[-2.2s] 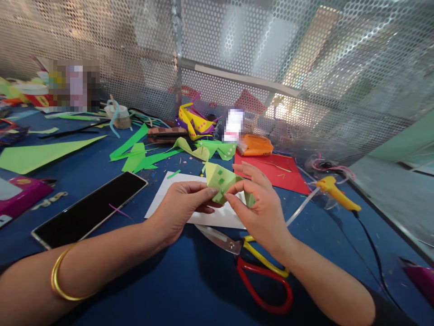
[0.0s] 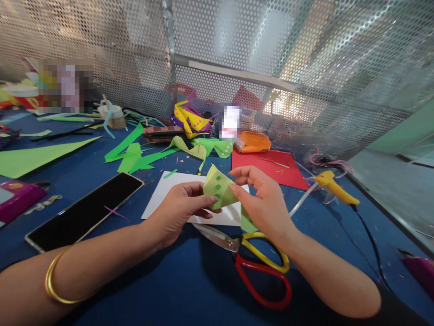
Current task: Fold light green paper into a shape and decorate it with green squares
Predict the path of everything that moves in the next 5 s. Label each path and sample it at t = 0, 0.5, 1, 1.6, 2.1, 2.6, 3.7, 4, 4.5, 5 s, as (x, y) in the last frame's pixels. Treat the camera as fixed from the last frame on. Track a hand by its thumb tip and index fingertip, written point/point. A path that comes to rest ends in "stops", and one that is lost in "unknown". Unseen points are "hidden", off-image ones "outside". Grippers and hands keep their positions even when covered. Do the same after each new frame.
light green folded paper with green squares: (228, 191) (228, 192) (227, 193) (227, 194) (230, 190) (230, 192) (212, 147) (217, 154) (218, 155) (219, 160)
left hand: (223, 197)/(222, 197) (222, 195)/(222, 197) (220, 192)/(221, 194) (219, 190)/(219, 195) (222, 194)/(224, 197) (222, 197)/(224, 198) (199, 167)/(198, 168) (204, 172)/(204, 174) (205, 174)/(203, 178) (209, 180)/(207, 184)
right hand: (233, 185)/(230, 176) (232, 186)/(230, 176) (230, 187)/(228, 178) (229, 189)/(228, 179) (233, 183)/(232, 174) (232, 185)/(230, 176) (255, 160)/(252, 163) (235, 175)/(235, 182) (236, 175)/(235, 184) (254, 160)/(248, 154)

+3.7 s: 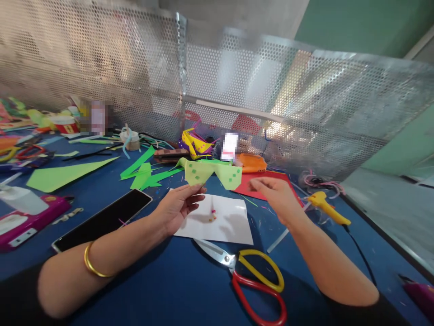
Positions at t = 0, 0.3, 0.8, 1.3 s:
light green folded paper with green squares: (214, 169) (218, 175) (219, 176) (219, 181)
left hand: (202, 186)/(202, 187) (207, 191)/(206, 192) (208, 192)/(205, 195) (210, 197)/(209, 201)
right hand: (249, 181)/(248, 184) (233, 193)/(233, 200) (233, 193)/(233, 201) (248, 181)/(243, 176)

